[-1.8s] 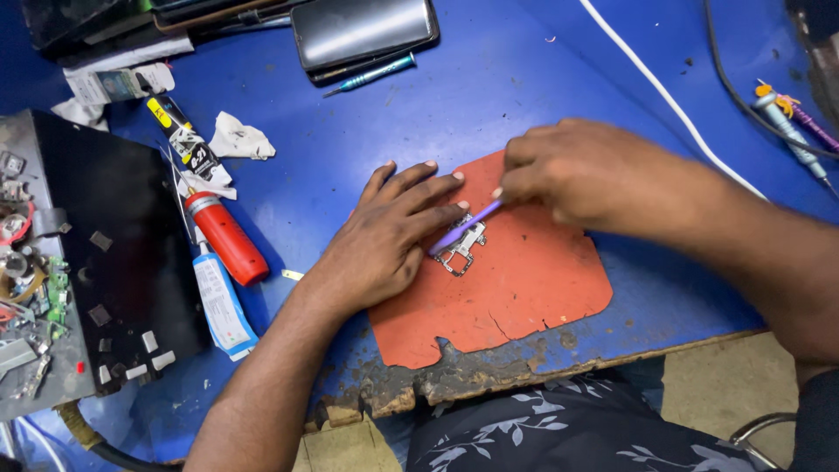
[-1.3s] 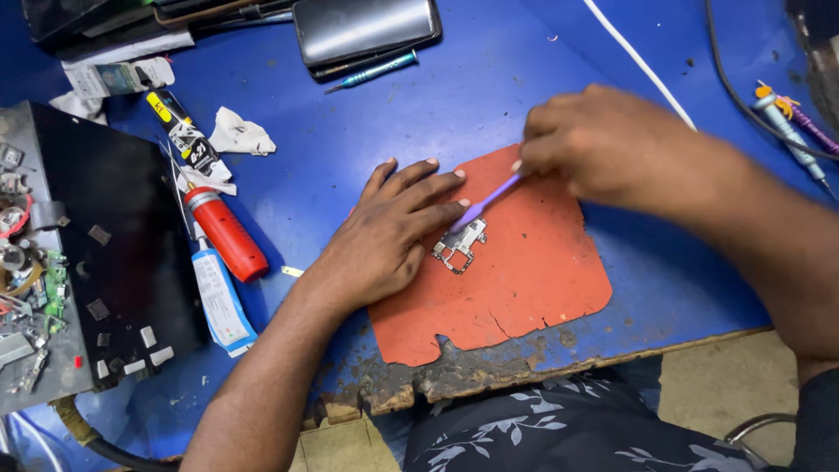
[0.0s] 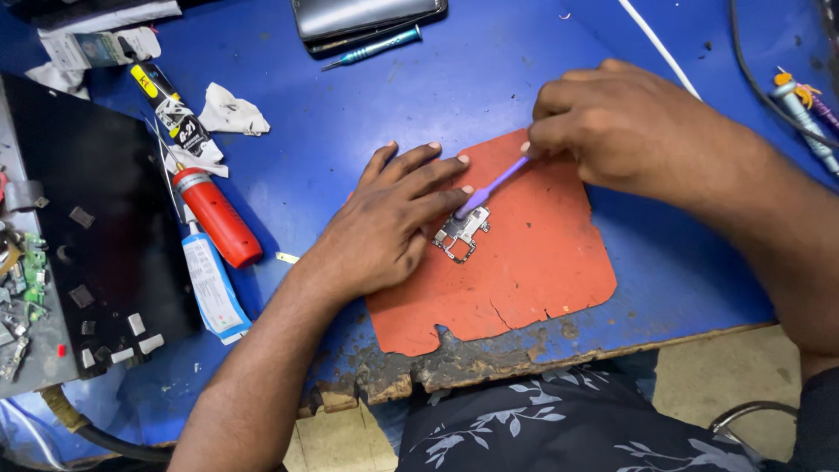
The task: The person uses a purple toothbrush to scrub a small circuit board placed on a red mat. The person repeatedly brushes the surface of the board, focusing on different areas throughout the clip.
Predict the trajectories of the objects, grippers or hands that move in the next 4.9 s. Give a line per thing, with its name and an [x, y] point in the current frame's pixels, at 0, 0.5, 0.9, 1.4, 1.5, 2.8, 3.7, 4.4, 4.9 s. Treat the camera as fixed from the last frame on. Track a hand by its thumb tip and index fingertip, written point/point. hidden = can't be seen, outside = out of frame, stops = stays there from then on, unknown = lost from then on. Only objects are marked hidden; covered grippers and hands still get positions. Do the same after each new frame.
purple toothbrush: [506, 176] [500, 184] [507, 174] [489, 185] [486, 199] [497, 192] [490, 199] [491, 194] [500, 174]
left hand: [423, 230]/[463, 197] [450, 266]/[462, 197] stops
right hand: [553, 164]/[522, 159] [573, 168]/[537, 159] [549, 160]/[540, 145] [555, 173]/[526, 171] [548, 178]/[530, 179] [557, 177]/[530, 173] [558, 176]/[530, 173] [564, 189]/[535, 175] [546, 161]/[523, 155]

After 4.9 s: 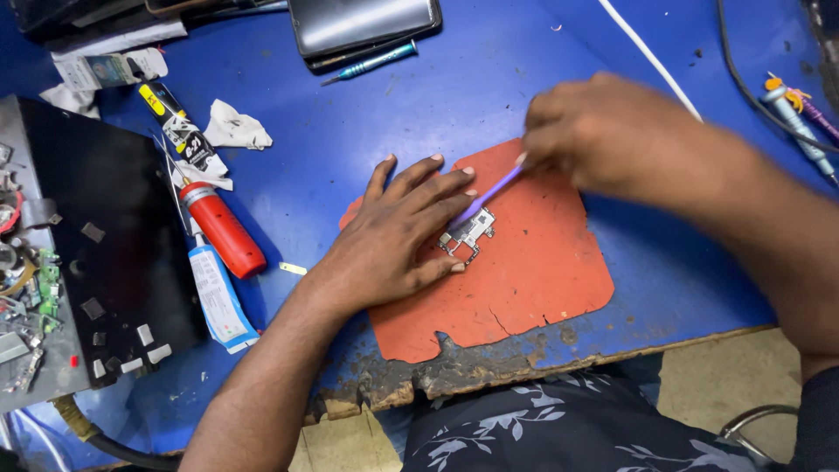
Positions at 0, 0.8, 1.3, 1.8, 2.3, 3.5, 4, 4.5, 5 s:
purple toothbrush: [501, 185] [490, 206] [496, 191] [502, 188] [495, 195] [507, 181] [491, 200] [506, 183] [495, 198]
right hand: [545, 173]/[523, 166] [567, 198]/[528, 185] [566, 174]/[525, 165] [556, 173]/[526, 166] [561, 191]/[533, 175] [548, 170]/[526, 166] [569, 193]/[536, 176] [544, 176]/[522, 167] [568, 200]/[536, 178]

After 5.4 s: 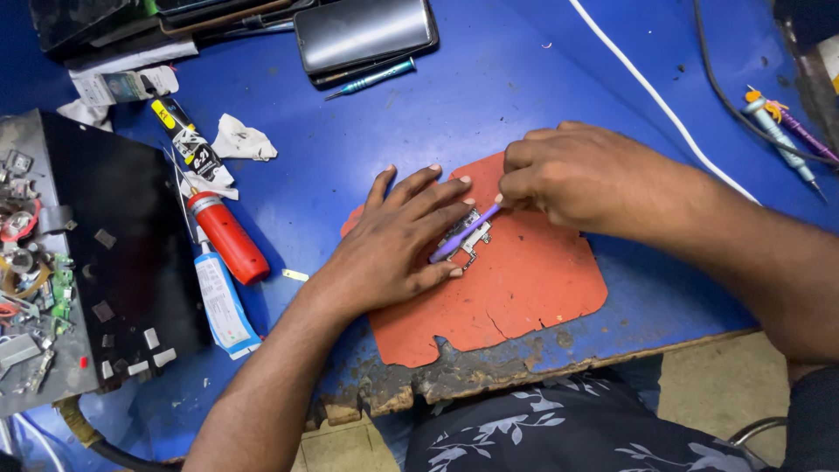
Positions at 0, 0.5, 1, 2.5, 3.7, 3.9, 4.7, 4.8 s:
purple toothbrush: [485, 216] [508, 184] [485, 217] [508, 183] [482, 215] [498, 189] stops
right hand: [548, 194]/[522, 192] [546, 170]/[523, 169] [553, 198]/[521, 193] [544, 168]/[524, 169] [548, 189]/[519, 188] [536, 177]/[518, 170] [540, 171]/[533, 165] [536, 177]/[530, 170]

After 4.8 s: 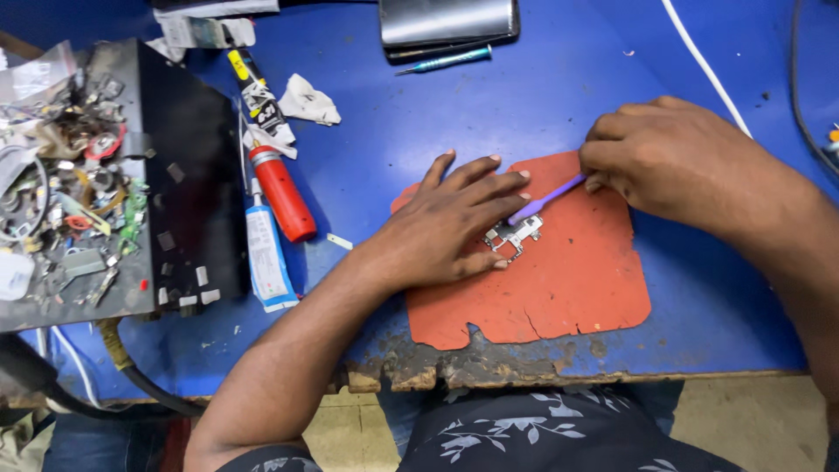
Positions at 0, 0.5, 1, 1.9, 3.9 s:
purple toothbrush: [561, 190] [571, 189] [577, 194] [458, 202] [475, 202]
left hand: [497, 267]/[524, 196] [501, 266]/[528, 197] [500, 267]/[531, 194] [478, 216]/[474, 207] [490, 219]/[495, 209]
right hand: [607, 182]/[602, 174] [609, 184]/[589, 169] [625, 181]/[607, 166] [618, 105]/[623, 100] [726, 23]/[719, 7]

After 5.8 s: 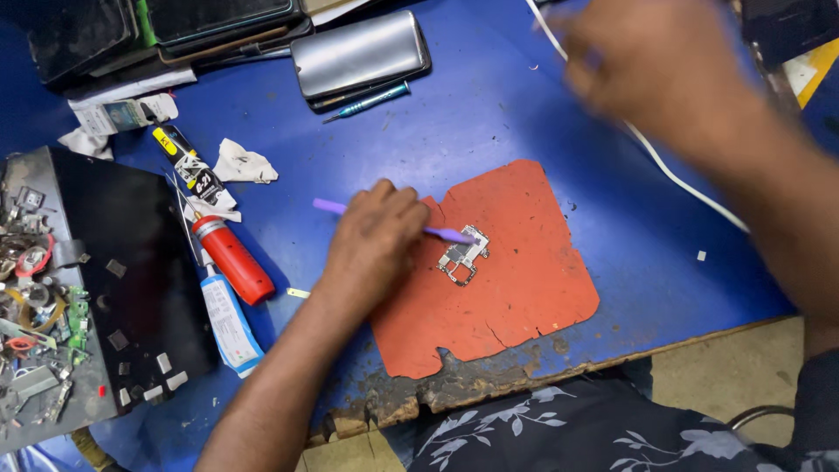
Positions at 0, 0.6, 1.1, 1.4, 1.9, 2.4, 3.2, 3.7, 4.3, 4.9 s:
purple toothbrush: [396, 222] [403, 233] [398, 235] [393, 232] [392, 231] [404, 259] [488, 211] [474, 230] [481, 224] [481, 232]
small circuit board: [463, 254] [463, 254] [463, 254] [463, 254] [463, 254] [463, 254] [443, 248] stops
left hand: [417, 235]/[425, 233] [419, 241]/[419, 237] [421, 240]/[419, 234] [426, 241]/[421, 238] [421, 239]/[419, 234] [389, 259]/[401, 245] [450, 293]/[440, 226] [452, 288]/[443, 236] [448, 294]/[444, 232] [436, 289]/[435, 232]

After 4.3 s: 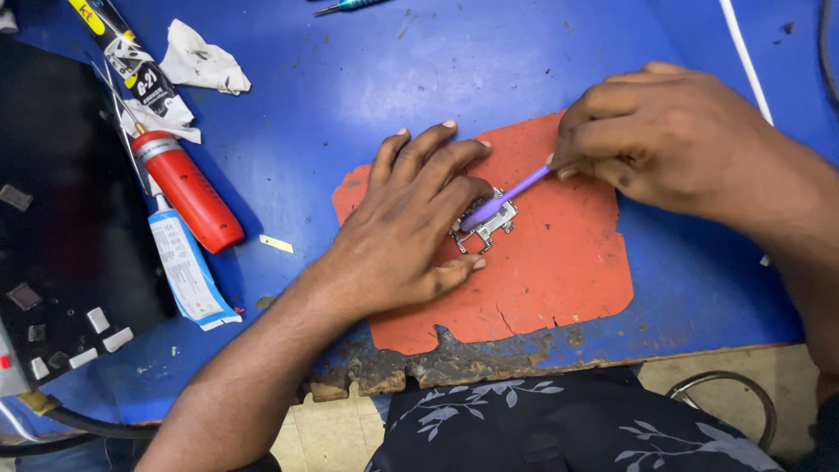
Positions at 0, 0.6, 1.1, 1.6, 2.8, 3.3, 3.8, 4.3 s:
purple toothbrush: [528, 182] [525, 191] [549, 187] [537, 205] [524, 199] [524, 200] [538, 183] [529, 191]
left hand: [473, 267]/[483, 190] [460, 258]/[474, 191] [462, 259]/[470, 199] [454, 255]/[468, 202] [454, 254]/[466, 204] [467, 257]/[469, 200] [465, 249]/[468, 195] [463, 245]/[466, 188]
right hand: [598, 164]/[578, 157] [598, 191]/[572, 176] [603, 196]/[590, 183] [605, 210]/[589, 194] [592, 210]/[572, 187] [590, 213]/[567, 188] [585, 201]/[570, 177] [577, 215]/[555, 188]

